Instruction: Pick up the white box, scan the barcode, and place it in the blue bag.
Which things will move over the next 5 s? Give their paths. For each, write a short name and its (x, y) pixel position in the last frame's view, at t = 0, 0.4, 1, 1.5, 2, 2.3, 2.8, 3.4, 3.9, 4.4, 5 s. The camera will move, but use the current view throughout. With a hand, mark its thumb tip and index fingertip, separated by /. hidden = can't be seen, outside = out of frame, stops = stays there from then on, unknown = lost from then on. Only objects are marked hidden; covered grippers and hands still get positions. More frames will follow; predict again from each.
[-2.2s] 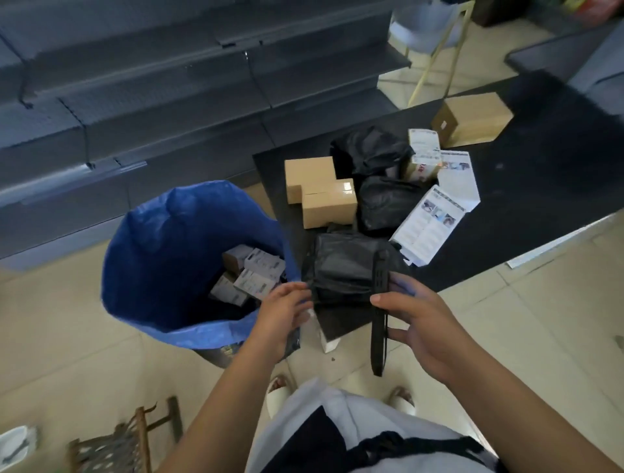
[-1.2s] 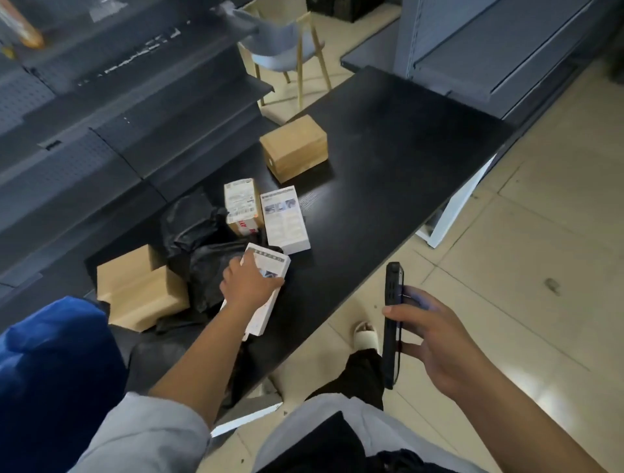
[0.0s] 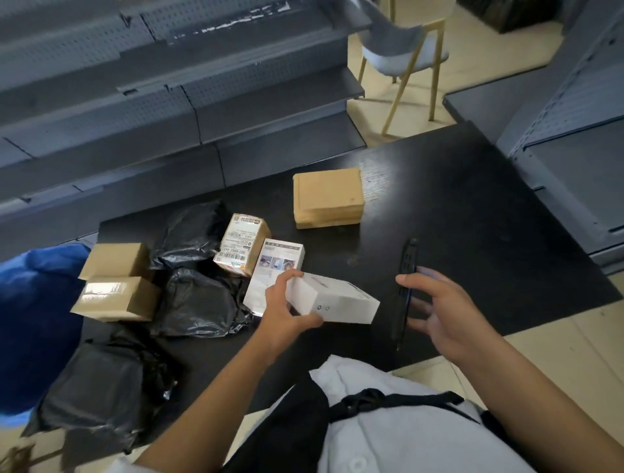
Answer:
black handheld barcode scanner: (404, 295) (458, 319) (470, 335) (476, 346) (466, 371) (458, 379) (442, 354) (405, 311) (380, 335) outside outside
white box with hang tab: (332, 298) (348, 305) (356, 309) (371, 308) (387, 309) (393, 308) (391, 308) (360, 325) (333, 342) (224, 380) (145, 416)
left hand: (324, 320)/(305, 273) (369, 353)/(352, 324) (362, 325)/(342, 309) (359, 310)/(352, 290) (359, 307)/(348, 287) (360, 307)/(350, 286) (359, 308)/(348, 286) (356, 332)/(349, 320) (351, 373)/(332, 330) outside outside
right hand: (396, 280)/(395, 269) (449, 301)/(446, 290) (459, 319)/(450, 309) (445, 358)/(460, 334) (429, 378)/(456, 356) (420, 382)/(446, 366) (413, 350)/(436, 335) (396, 304)/(392, 298) (369, 328)/(357, 313) outside outside

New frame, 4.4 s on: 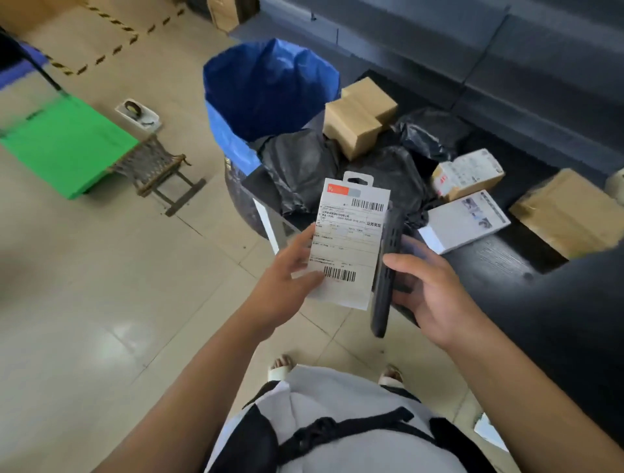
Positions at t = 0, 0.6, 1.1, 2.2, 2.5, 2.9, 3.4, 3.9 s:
black handheld barcode scanner: (386, 273) (266, 193) (237, 104) (223, 104) (237, 124) (287, 211) (381, 333) (523, 366)
white box with hang tab: (348, 243) (288, 213) (236, 168) (312, 154) (312, 154) (312, 154) hidden hidden
left hand: (319, 270)/(323, 223) (216, 204)/(214, 161) (190, 121)/(184, 91) (263, 91)/(270, 97) (251, 125)/(258, 125) (292, 171)/(298, 171) (405, 228)/(409, 218) (453, 253)/(457, 213)
right hand: (387, 260)/(374, 236) (261, 180)/(260, 165) (234, 94)/(232, 86) (235, 96)/(243, 95) (248, 112)/(258, 115) (299, 196)/(310, 197) (398, 319)/(408, 325) (545, 348)/(548, 361)

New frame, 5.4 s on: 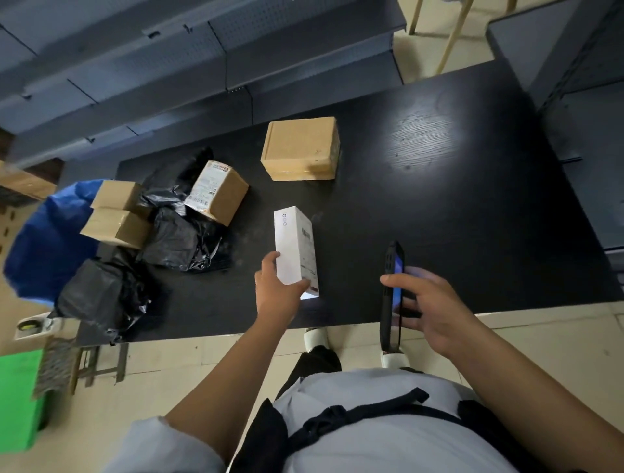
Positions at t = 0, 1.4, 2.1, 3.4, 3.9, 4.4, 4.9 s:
black handheld barcode scanner: (392, 297) (425, 327) (351, 310) (321, 319) (326, 284) (315, 282) (220, 314)
white rectangular box: (295, 252) (307, 257) (308, 251) (307, 251) (304, 259) (296, 281) (192, 321)
left hand: (309, 280)/(281, 254) (294, 270)/(332, 247) (294, 260)/(286, 231) (293, 258)/(288, 224) (287, 263)/(289, 231) (277, 292)/(281, 273) (179, 350)/(170, 324)
right hand: (380, 282)/(383, 273) (414, 309)/(420, 301) (329, 293)/(348, 281) (298, 311)/(319, 303) (308, 272)/(327, 273) (305, 271)/(308, 265) (207, 306)/(202, 297)

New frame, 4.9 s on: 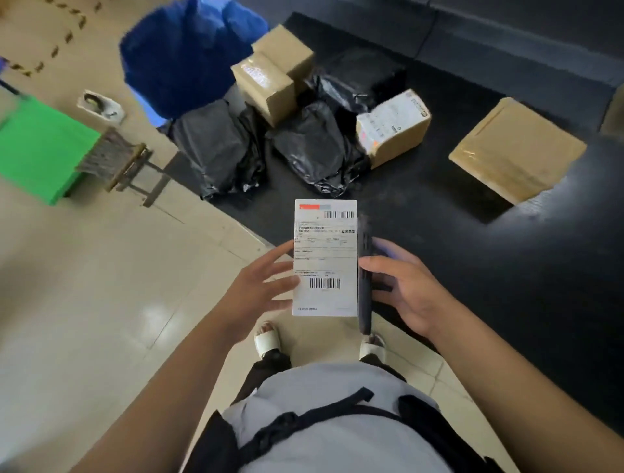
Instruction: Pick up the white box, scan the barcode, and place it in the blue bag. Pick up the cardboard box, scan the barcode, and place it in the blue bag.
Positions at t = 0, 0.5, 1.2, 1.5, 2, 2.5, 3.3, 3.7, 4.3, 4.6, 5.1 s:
black handheld barcode scanner: (365, 276) (157, 242) (96, 124) (104, 66) (109, 65) (93, 81) (117, 234) (143, 297) (274, 299) (329, 288) (450, 323)
white rectangular box: (326, 257) (128, 225) (75, 106) (82, 71) (134, 40) (126, 49) hidden hidden hidden hidden hidden
small cardboard box with white label: (393, 128) (393, 128) (393, 128) (393, 128) (393, 128) (393, 128) (393, 128) (393, 128) (396, 124) (398, 136) (411, 191)
left hand: (302, 277)/(301, 243) (106, 258)/(109, 223) (47, 122)/(63, 107) (61, 86)/(65, 69) (119, 37)/(129, 32) (113, 48)/(119, 44) (131, 171)/(136, 167) (180, 175)/(186, 175) (360, 141)/(380, 119) (400, 144)/(419, 93) (411, 202)/(453, 150)
right hand: (360, 261)/(352, 243) (147, 230)/(148, 213) (90, 114)/(92, 106) (91, 53)/(105, 49) (103, 48)/(131, 49) (92, 64)/(120, 67) (112, 215)/(143, 217) (140, 279)/(180, 288) (284, 279)/(319, 295) (333, 260)/(380, 285) (459, 304)/(485, 305)

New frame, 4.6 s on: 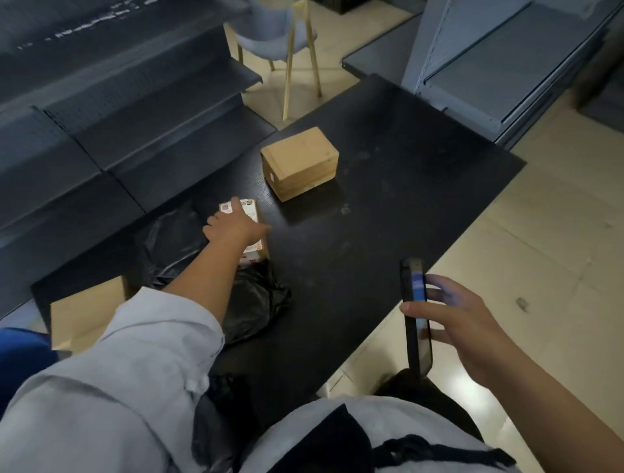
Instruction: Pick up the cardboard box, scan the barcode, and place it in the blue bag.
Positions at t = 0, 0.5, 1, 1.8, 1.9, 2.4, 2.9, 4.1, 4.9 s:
black handheld barcode scanner: (416, 317) (441, 237) (438, 217) (433, 221) (438, 219) (432, 238) (434, 242) (434, 246) (369, 378)
small cardboard box with white label: (244, 231) (293, 242) (298, 256) (321, 263) (324, 261) (339, 250) (341, 247) (319, 283) (267, 394)
left hand: (271, 227)/(232, 198) (324, 237)/(291, 194) (359, 240)/(319, 211) (356, 264)/(320, 250) (353, 266)/(315, 249) (354, 265)/(307, 246) (352, 266)/(307, 246) (384, 278)/(339, 254) (337, 454)/outside
right hand: (397, 304)/(414, 275) (432, 225)/(426, 213) (430, 208)/(414, 203) (416, 224)/(402, 211) (418, 228)/(411, 215) (407, 256)/(419, 231) (406, 261)/(420, 238) (418, 236)/(414, 236) (349, 383)/(351, 381)

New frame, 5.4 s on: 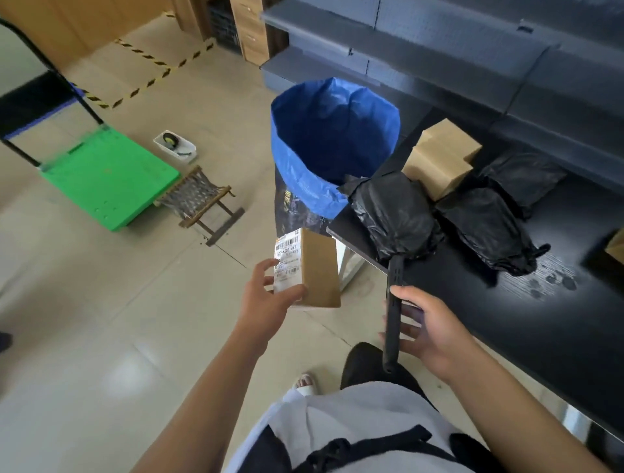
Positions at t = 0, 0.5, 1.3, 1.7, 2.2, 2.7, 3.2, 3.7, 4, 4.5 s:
black handheld barcode scanner: (393, 314) (339, 201) (323, 129) (307, 163) (369, 245) (478, 364) outside outside outside outside
small cardboard box with white label: (306, 268) (286, 211) (334, 143) (330, 170) (330, 170) (330, 170) hidden hidden hidden hidden
larger plain taped cardboard box: (616, 245) (616, 245) (616, 245) (616, 245) (616, 245) (616, 245) (616, 245) outside outside (601, 316)
left hand: (303, 288)/(282, 260) (279, 177)/(265, 155) (305, 60)/(295, 54) (310, 144)/(318, 144) (374, 219)/(385, 220) (448, 282)/(460, 287) outside outside outside outside
right hand: (387, 292)/(383, 297) (341, 179)/(334, 193) (328, 109)/(326, 127) (322, 150)/(320, 158) (389, 233)/(384, 239) (511, 356)/(497, 355) outside outside outside outside

